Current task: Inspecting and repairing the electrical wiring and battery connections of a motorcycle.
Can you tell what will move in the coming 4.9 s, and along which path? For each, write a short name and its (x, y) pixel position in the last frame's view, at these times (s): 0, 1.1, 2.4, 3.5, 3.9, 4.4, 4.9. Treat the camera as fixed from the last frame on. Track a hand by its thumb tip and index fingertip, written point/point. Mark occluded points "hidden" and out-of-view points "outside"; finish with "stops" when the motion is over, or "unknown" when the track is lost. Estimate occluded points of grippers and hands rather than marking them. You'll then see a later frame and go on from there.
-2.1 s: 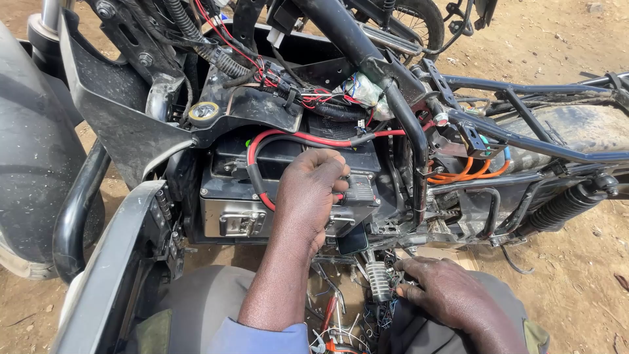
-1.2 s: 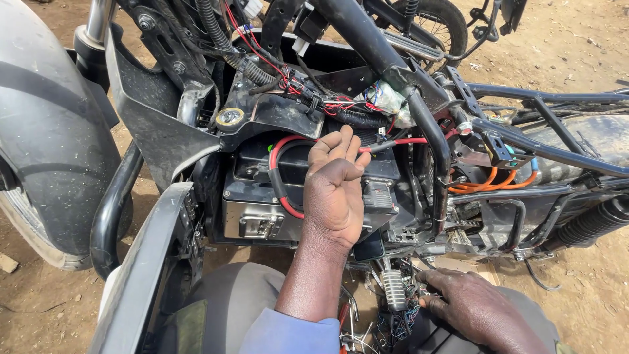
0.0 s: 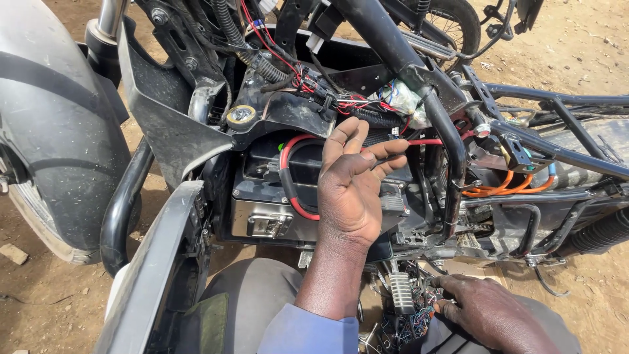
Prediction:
left hand: (368, 158)/(361, 121) (358, 164)/(351, 140) (363, 159)/(350, 131) (374, 157)/(359, 135) stops
right hand: (438, 305)/(437, 286) (432, 302)/(433, 283) (435, 303)/(432, 284) (426, 127)/(429, 120) (422, 122)/(425, 117) (420, 122)/(425, 120) (412, 141)/(421, 122)

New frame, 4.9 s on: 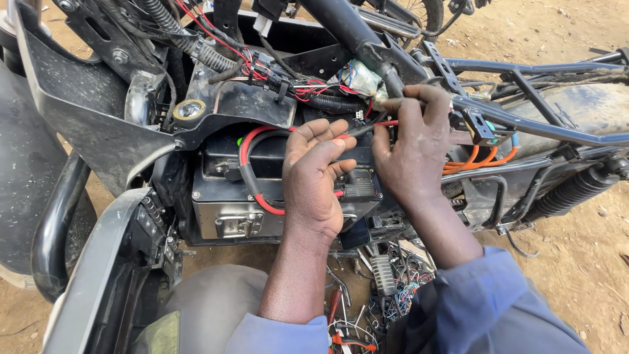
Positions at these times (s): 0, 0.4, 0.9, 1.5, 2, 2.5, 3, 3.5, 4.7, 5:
left hand: (341, 146)/(329, 125) (368, 167)/(369, 160) (371, 258)/(339, 257) (389, 230)/(347, 242) (382, 231)/(344, 242) (380, 232)/(348, 242) (403, 287)/(388, 289) (406, 168)/(405, 165) (344, 153)/(329, 142) (347, 152)/(331, 143)
right hand: (381, 127)/(388, 107) (406, 202)/(391, 192) (388, 224)/(383, 191) (382, 200)/(371, 170) (355, 194)/(354, 189) (363, 194)/(363, 201) (406, 242)/(398, 216) (422, 222)/(414, 212) (444, 179)/(452, 148) (431, 181)/(437, 153)

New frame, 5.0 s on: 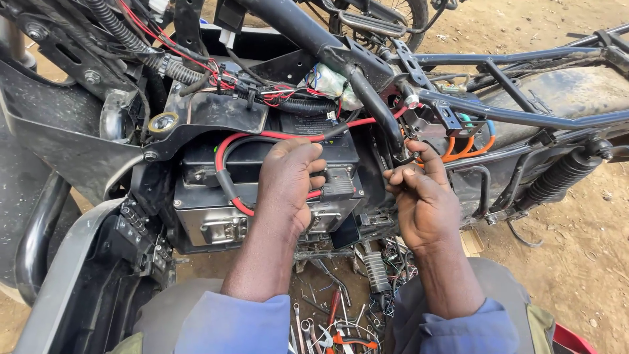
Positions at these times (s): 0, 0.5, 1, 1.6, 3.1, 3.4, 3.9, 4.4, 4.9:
left hand: (320, 150)/(308, 142) (323, 153)/(315, 144) (324, 151)/(316, 144) (324, 151)/(318, 143) (367, 238)/(338, 247) (368, 228)/(339, 245) (364, 229)/(341, 241) (358, 228)/(330, 237) (358, 231)/(331, 238)
right hand: (408, 173)/(412, 145) (408, 183)/(406, 144) (405, 192)/(406, 147) (418, 178)/(411, 146) (365, 185)/(365, 177) (357, 200)/(343, 176) (343, 191)/(350, 189) (342, 187)/(348, 187) (344, 191)/(346, 192)

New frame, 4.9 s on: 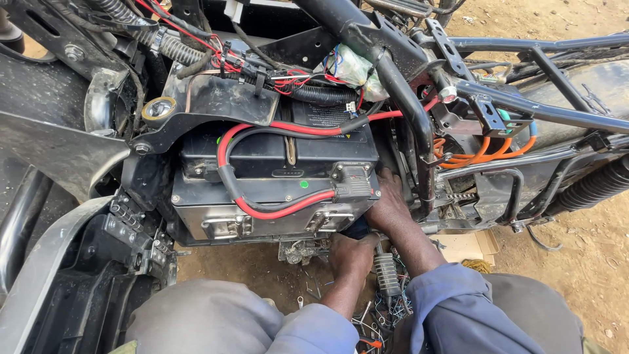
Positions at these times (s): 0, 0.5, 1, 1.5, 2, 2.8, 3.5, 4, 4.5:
wiring harness with red wires and black corrugated sleeve: (292, 85) (292, 85) (292, 85) (292, 85) (292, 85) (292, 85) (293, 79) (290, 76) (274, 71)
left hand: (374, 232)/(344, 236) (376, 231)/(343, 235) (377, 229)/(343, 233) (378, 232)/(346, 238) (405, 238)/(372, 204) (327, 129)/(296, 104) (306, 123)/(304, 67) (325, 143)/(310, 96) (321, 144)/(297, 76)
right hand: (362, 188)/(363, 188) (357, 187)/(363, 183) (356, 189)/(360, 182) (359, 189)/(359, 183) (369, 207)/(373, 186) (360, 82)/(343, 52) (339, 111)/outside (293, 97)/outside (271, 83)/outside

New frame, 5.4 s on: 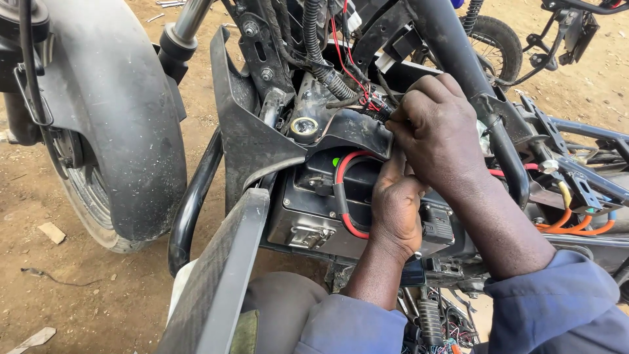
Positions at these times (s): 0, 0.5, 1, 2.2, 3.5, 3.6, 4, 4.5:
wiring harness with red wires and black corrugated sleeve: (383, 110) (383, 110) (384, 111) (378, 106) (379, 110) (394, 118) (378, 109) (379, 111)
left hand: (431, 185)/(418, 123) (432, 181)/(413, 126) (435, 180)/(417, 129) (431, 163)/(409, 122) (436, 164)/(406, 120) (433, 169)/(404, 131) (424, 166)/(406, 127) (424, 165)/(406, 127)
right hand: (389, 123)/(406, 122) (384, 121)/(401, 130) (393, 119)/(408, 131) (394, 124)/(408, 118) (389, 126)/(398, 113) (397, 114)/(402, 112) (387, 125)/(400, 114) (392, 125)/(396, 112)

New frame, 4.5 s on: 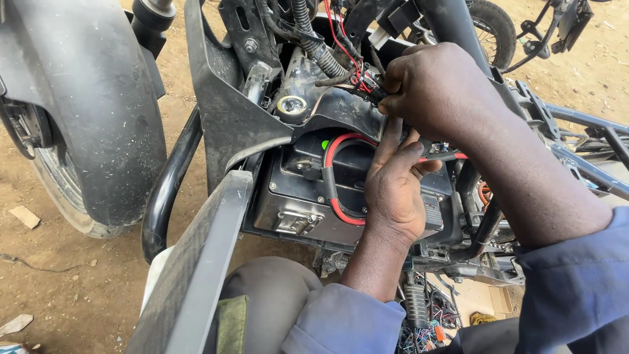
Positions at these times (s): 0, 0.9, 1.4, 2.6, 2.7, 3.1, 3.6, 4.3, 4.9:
wiring harness with red wires and black corrugated sleeve: (374, 90) (372, 83) (373, 83) (405, 109) (409, 109) (410, 106) stops
left hand: (418, 148)/(401, 108) (418, 148)/(399, 107) (420, 145)/(404, 114) (423, 158)/(387, 125) (429, 154)/(410, 114) (417, 128)/(415, 110) (426, 100)/(428, 118) (422, 102)/(423, 115) (431, 131)/(432, 127)
right hand: (386, 106)/(391, 92) (377, 115)/(395, 93) (381, 111)/(396, 84) (452, 138)/(443, 106) (444, 133)/(437, 105) (445, 119)/(432, 108) (511, 51)/(514, 33) (490, 58)/(483, 65) (489, 61)/(482, 65)

